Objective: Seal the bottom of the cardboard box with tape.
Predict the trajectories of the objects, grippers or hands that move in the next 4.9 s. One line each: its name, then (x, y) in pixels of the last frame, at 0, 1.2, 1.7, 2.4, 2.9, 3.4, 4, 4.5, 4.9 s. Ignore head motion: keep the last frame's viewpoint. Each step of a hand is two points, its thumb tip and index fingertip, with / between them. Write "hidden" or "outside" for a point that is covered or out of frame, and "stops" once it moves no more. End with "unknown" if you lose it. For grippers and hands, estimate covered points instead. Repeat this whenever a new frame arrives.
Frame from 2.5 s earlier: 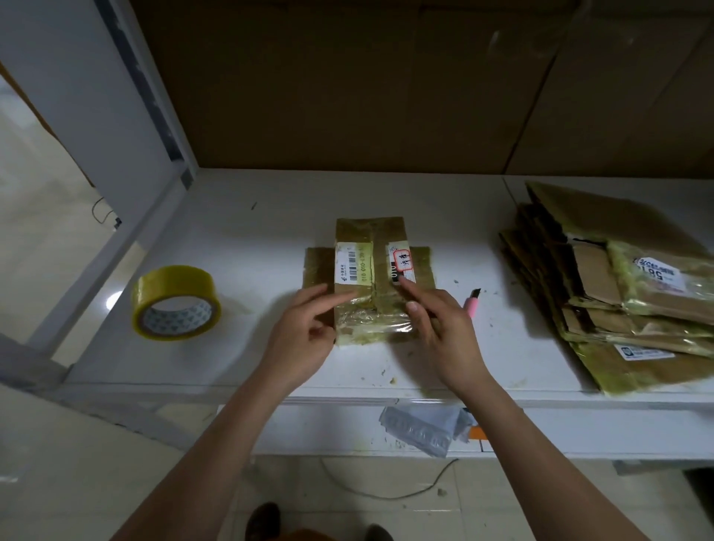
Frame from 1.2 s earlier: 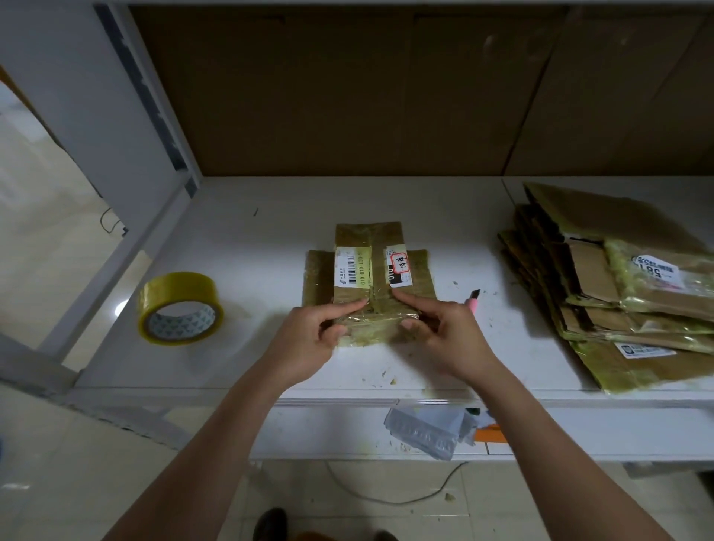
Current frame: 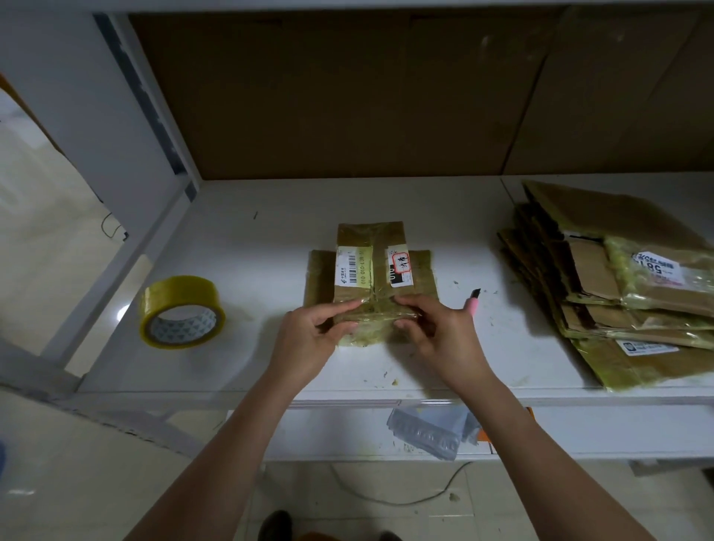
small cardboard box with recycling logo: (371, 283) (371, 282) (372, 282) (379, 210) (366, 245) (377, 256) stops
left hand: (359, 323)/(362, 296) (361, 314)/(364, 302) (340, 308)/(343, 276) (322, 220)/(321, 205) (338, 254)/(333, 225) (355, 286)/(347, 237) (349, 289)/(353, 254) (351, 290)/(357, 273) (343, 301)/(329, 240)
right hand: (399, 320)/(399, 298) (383, 306)/(381, 300) (406, 302)/(400, 273) (406, 227)/(454, 166) (410, 279)/(402, 234) (412, 286)/(412, 233) (398, 295)/(413, 248) (414, 297)/(420, 253) (410, 295)/(408, 292)

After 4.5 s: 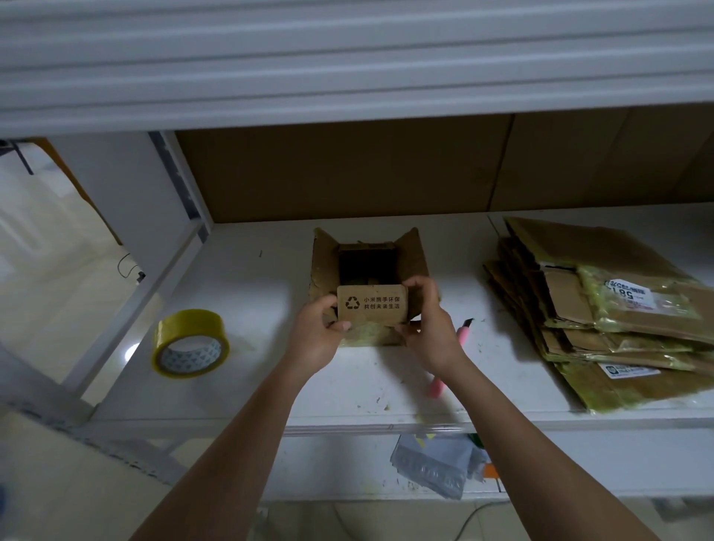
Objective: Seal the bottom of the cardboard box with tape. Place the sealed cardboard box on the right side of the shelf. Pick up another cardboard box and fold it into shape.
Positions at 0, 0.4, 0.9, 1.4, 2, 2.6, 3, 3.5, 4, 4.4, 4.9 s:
small cardboard box with recycling logo: (370, 290) (368, 292) (366, 285) (420, 230) outside outside outside outside stops
larger cardboard box with 581 label: (605, 279) (605, 279) (605, 279) (605, 279) (605, 279) (605, 279) (605, 279) (605, 279) (612, 278) (557, 261) (427, 267)
left hand: (345, 321)/(350, 305) (337, 331)/(323, 275) (329, 329)/(343, 297) (341, 264)/(343, 244) (678, 273)/(657, 237) outside outside outside (605, 324)/(591, 278) (524, 268)/(506, 243) (377, 264)/(352, 239)
right hand: (404, 327)/(407, 286) (399, 325)/(397, 321) (404, 323)/(401, 327) (452, 277)/(453, 278) outside outside outside outside (713, 304)/outside (668, 251)/(667, 228) (493, 251)/(460, 226)

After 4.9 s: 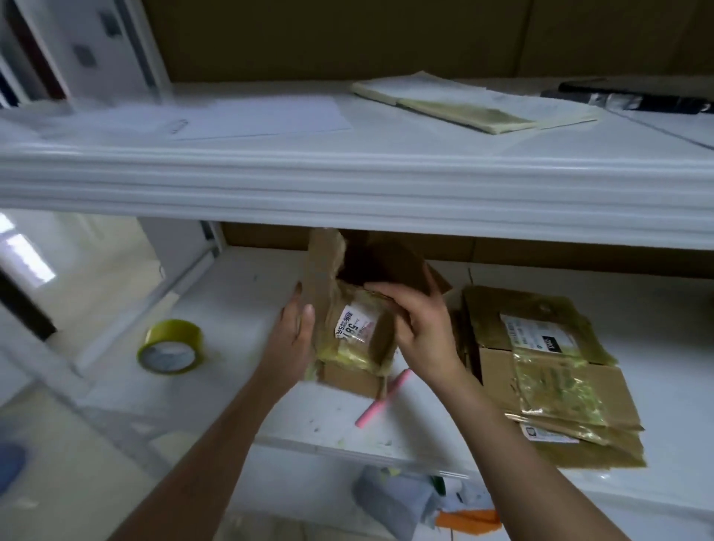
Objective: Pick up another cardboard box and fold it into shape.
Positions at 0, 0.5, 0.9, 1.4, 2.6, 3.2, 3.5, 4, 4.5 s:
larger cardboard box with 581 label: (363, 312) (347, 309) (278, 314) (279, 321) (255, 333) (249, 338) (264, 339) (255, 376) (255, 375)
left hand: (310, 305)/(300, 280) (272, 299)/(268, 275) (209, 267)/(213, 250) (204, 262)/(210, 249) (200, 298)/(193, 258) (194, 296)/(210, 281) (211, 319)/(218, 296) (202, 333)/(216, 314) (204, 328)/(215, 301)
right hand: (394, 308)/(368, 284) (367, 307)/(372, 304) (313, 330)/(303, 327) (319, 313)/(373, 299) (274, 319)/(313, 275) (275, 317)/(284, 297) (294, 337)/(295, 313) (299, 351)/(300, 329) (296, 351)/(308, 322)

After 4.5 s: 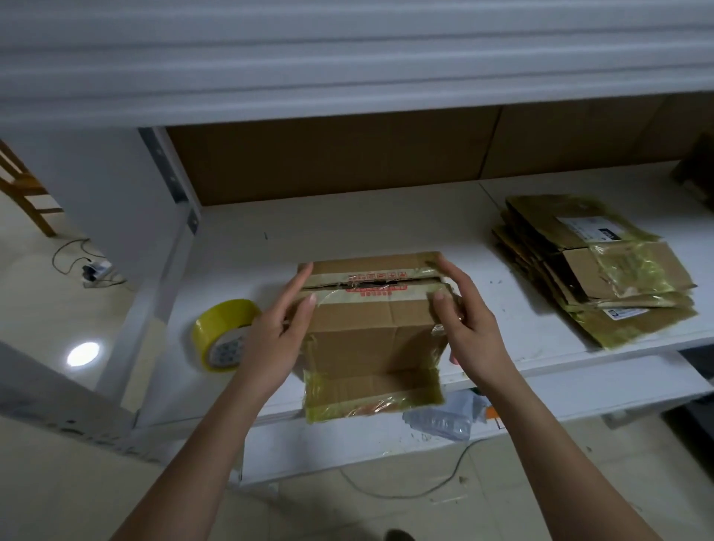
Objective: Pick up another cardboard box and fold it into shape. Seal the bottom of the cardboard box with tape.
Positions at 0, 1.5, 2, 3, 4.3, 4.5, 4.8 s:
larger cardboard box with 581 label: (371, 332) (389, 320) (389, 316) (388, 319) (395, 314) (409, 312) (414, 315)
left hand: (313, 294)/(313, 259) (336, 293)/(336, 265) (328, 298)/(331, 274) (328, 296)/(329, 277) (235, 335)/(223, 299) (226, 340)/(218, 302) (221, 336)/(216, 300)
right hand: (438, 291)/(438, 258) (455, 278)/(443, 261) (458, 273)/(443, 262) (456, 276)/(442, 266) (292, 356)/(280, 331) (307, 350)/(300, 332) (281, 357)/(278, 329)

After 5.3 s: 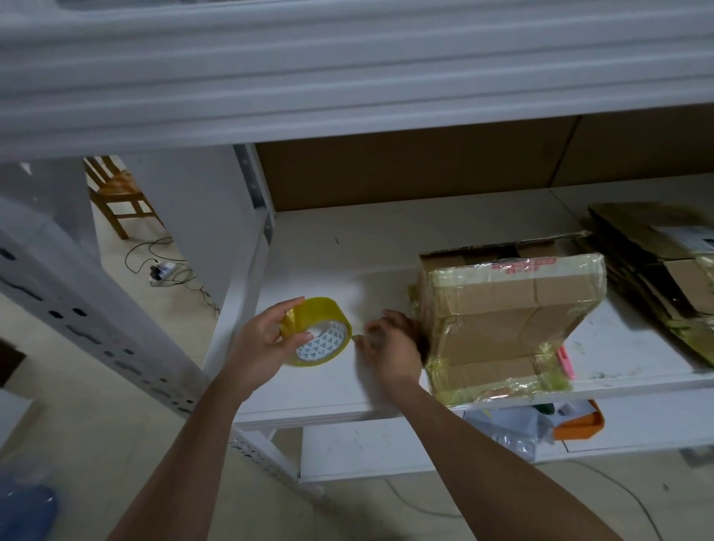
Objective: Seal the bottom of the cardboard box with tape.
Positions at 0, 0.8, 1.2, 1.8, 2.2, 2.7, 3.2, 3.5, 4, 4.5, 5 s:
roll of yellow packing tape: (316, 331) (315, 333) (303, 340) (321, 257) (486, 226) (509, 250) (553, 202) (530, 222) (548, 234) (545, 248) (548, 248)
left hand: (310, 331)/(305, 297) (312, 338)/(305, 301) (290, 340)/(282, 306) (295, 261)/(283, 213) (465, 221)/(473, 167) (486, 258)/(504, 198) (532, 213)/(515, 149) (509, 229)/(506, 174) (511, 267)/(530, 180) (510, 273)/(531, 196) (513, 269)/(536, 191)
right hand: (358, 334)/(368, 329) (376, 327)/(375, 326) (366, 321)/(363, 327) (399, 241)/(397, 237) (566, 242)/(565, 239) (574, 273)/(579, 262) (606, 231)/(604, 226) (585, 244)/(584, 239) (598, 250)/(597, 244) (592, 267)/(596, 262) (611, 268)/(613, 260)

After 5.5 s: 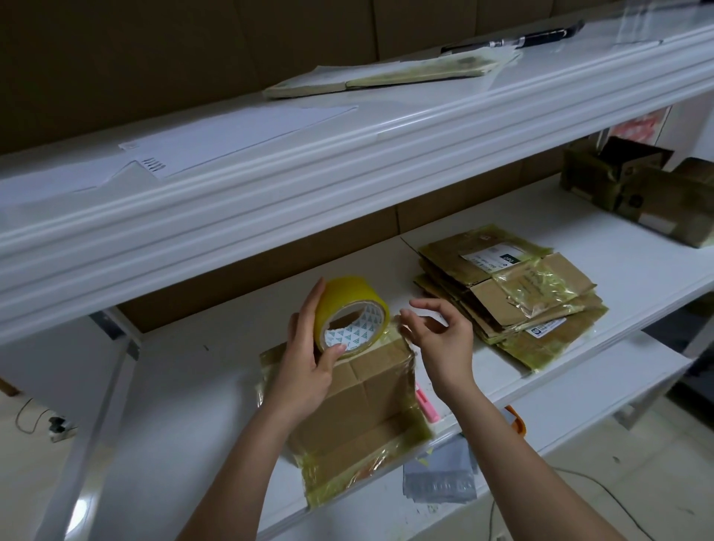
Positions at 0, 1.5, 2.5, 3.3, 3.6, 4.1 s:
left hand: (340, 337)/(322, 277) (341, 344)/(320, 282) (343, 348)/(329, 316) (339, 341)/(322, 308) (351, 352)/(328, 309) (345, 347)/(322, 304)
right hand: (406, 312)/(411, 306) (404, 313)/(399, 325) (405, 308)/(404, 325) (394, 309)/(403, 322) (402, 312)/(404, 325) (404, 308)/(404, 316)

